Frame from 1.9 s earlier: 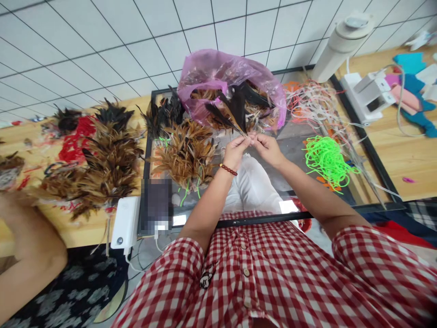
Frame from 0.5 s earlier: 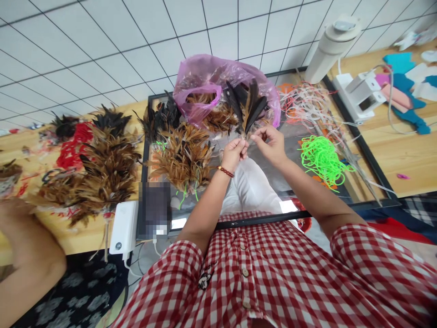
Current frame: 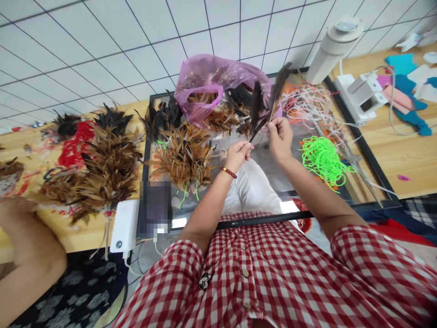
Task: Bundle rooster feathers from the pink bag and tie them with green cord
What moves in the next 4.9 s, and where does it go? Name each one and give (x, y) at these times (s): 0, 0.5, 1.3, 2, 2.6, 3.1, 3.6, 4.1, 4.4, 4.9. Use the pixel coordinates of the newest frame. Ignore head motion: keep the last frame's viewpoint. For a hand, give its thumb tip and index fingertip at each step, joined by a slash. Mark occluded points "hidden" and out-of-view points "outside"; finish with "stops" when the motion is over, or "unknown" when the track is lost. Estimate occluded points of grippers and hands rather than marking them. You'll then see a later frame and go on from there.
bundle of black rooster feathers: (256, 111) (244, 109) (266, 113) (240, 110) (218, 109) (214, 109) (216, 108) (220, 111) (232, 111) (225, 110)
clump of loose black feathers: (240, 96) (240, 96) (240, 96) (240, 96) (244, 97) (254, 64) (244, 111) (238, 116) stops
left hand: (253, 140)/(252, 148) (252, 139)/(253, 144) (258, 143)/(258, 150) (250, 137)/(249, 142) (235, 132)/(236, 136) (232, 134)/(234, 136) (233, 131)/(235, 136) (235, 132)/(236, 136) (241, 133)/(243, 139) (237, 131)/(237, 135)
right hand: (268, 122)/(268, 129) (250, 135)/(258, 135) (250, 140)/(249, 145) (244, 151)/(245, 125) (261, 108)/(260, 101) (251, 109)/(256, 109) (252, 134)/(258, 138) (260, 122)/(265, 117) (241, 130)/(248, 128) (250, 133)/(255, 135)

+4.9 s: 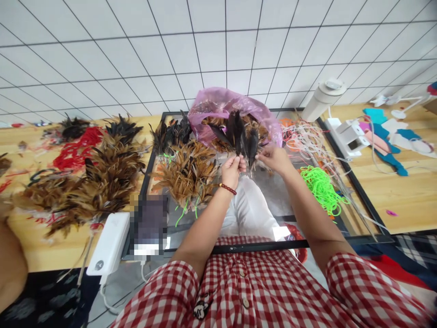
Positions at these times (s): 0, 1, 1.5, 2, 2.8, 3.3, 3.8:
bundle of black rooster feathers: (234, 133) (240, 133) (230, 130) (228, 131) (241, 131) (220, 129) (220, 129)
right hand: (254, 155)/(258, 158) (247, 151)/(254, 155) (250, 159)/(254, 161) (250, 156)/(254, 156) (245, 150)/(250, 154) (255, 158)/(254, 160) (259, 157)/(257, 155)

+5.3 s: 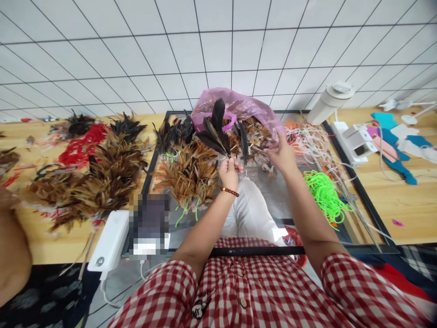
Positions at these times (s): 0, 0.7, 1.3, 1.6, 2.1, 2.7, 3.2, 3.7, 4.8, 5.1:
bundle of black rooster feathers: (217, 133) (221, 130) (243, 130) (222, 126) (215, 128) (217, 127) (215, 128) (221, 128) (220, 131) (217, 131)
left hand: (233, 153)/(234, 159) (237, 154)/(239, 159) (248, 159)/(247, 164) (234, 153)/(236, 160) (232, 153)/(234, 158) (233, 153)/(235, 158) (231, 153)/(234, 158) (238, 156)/(238, 165) (238, 155)/(239, 160) (237, 156)/(238, 159)

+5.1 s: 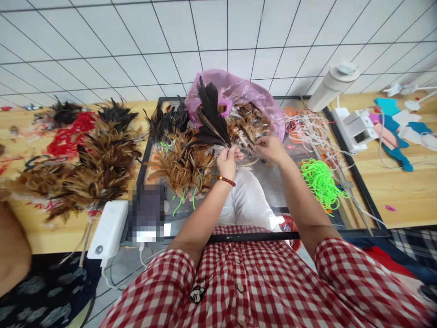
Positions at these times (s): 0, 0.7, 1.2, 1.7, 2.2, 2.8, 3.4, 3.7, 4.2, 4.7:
bundle of black rooster feathers: (213, 118) (244, 115) (225, 119) (221, 116) (223, 116) (229, 115) (214, 117) (210, 118) (202, 121) (187, 130)
left hand: (234, 145)/(235, 149) (244, 148)/(244, 154) (236, 143)/(236, 150) (235, 143)/(235, 150) (236, 144)/(237, 149) (240, 146)/(239, 151) (232, 145)/(233, 149) (230, 145)/(232, 148) (226, 144)/(229, 148) (218, 144)/(223, 149)
right hand: (255, 148)/(254, 148) (244, 148)/(245, 149) (270, 140)/(266, 139) (269, 136)/(269, 131) (251, 138)/(258, 143) (264, 136)/(261, 135) (267, 133)/(268, 131) (268, 129)/(272, 136) (250, 142)/(250, 136) (266, 133)/(266, 129)

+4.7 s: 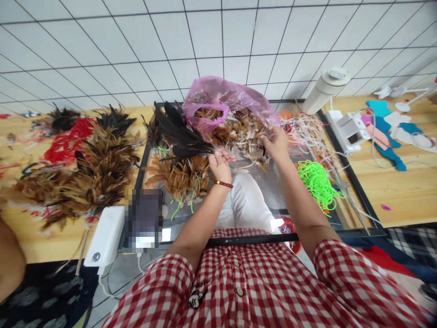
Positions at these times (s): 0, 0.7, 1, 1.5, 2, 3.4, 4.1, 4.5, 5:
bundle of black rooster feathers: (184, 135) (186, 131) (192, 127) (199, 120) (227, 129) (289, 148) (261, 210) (252, 210) (251, 210)
left hand: (216, 147)/(220, 153) (217, 146)/(221, 152) (219, 148)/(223, 152) (223, 129)/(226, 124) (250, 151)/(251, 156) (255, 175)/(253, 182) (263, 166)/(259, 176) (269, 171)/(266, 181) (275, 169)/(270, 180)
right hand: (263, 137)/(262, 132) (255, 129)/(254, 118) (265, 158)/(262, 155) (267, 168)/(264, 163) (241, 201)/(236, 194) (258, 170)/(251, 166) (254, 182)/(254, 187) (277, 181)/(258, 164) (277, 177)/(264, 168)

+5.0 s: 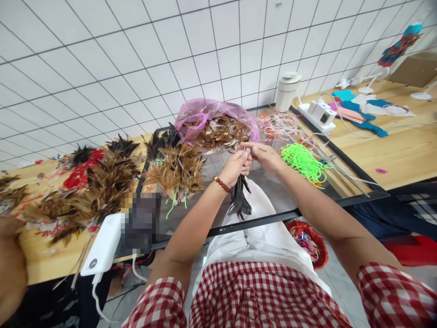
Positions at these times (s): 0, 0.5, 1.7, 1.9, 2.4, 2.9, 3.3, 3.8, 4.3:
bundle of black rooster feathers: (239, 191) (243, 194) (244, 194) (243, 192) (242, 194) (235, 193) (233, 198) (233, 194) (230, 198)
piece of green cord: hidden hidden hidden hidden (243, 159) (245, 156) (252, 165) (241, 154) (251, 164)
left hand: (251, 148)/(249, 158) (249, 156)/(248, 163) (242, 157)/(242, 162) (240, 153)/(240, 160) (242, 152)/(241, 161) (242, 154)/(239, 162) (255, 168)/(251, 175) (242, 154)/(242, 159) (258, 165)/(253, 173)
right hand: (249, 148)/(241, 148) (243, 150)/(243, 153) (292, 131)/(289, 133) (270, 135)/(267, 137) (235, 153)/(235, 153) (248, 156)/(249, 158) (243, 162)/(246, 163) (239, 155)/(244, 157) (241, 158)/(245, 158)

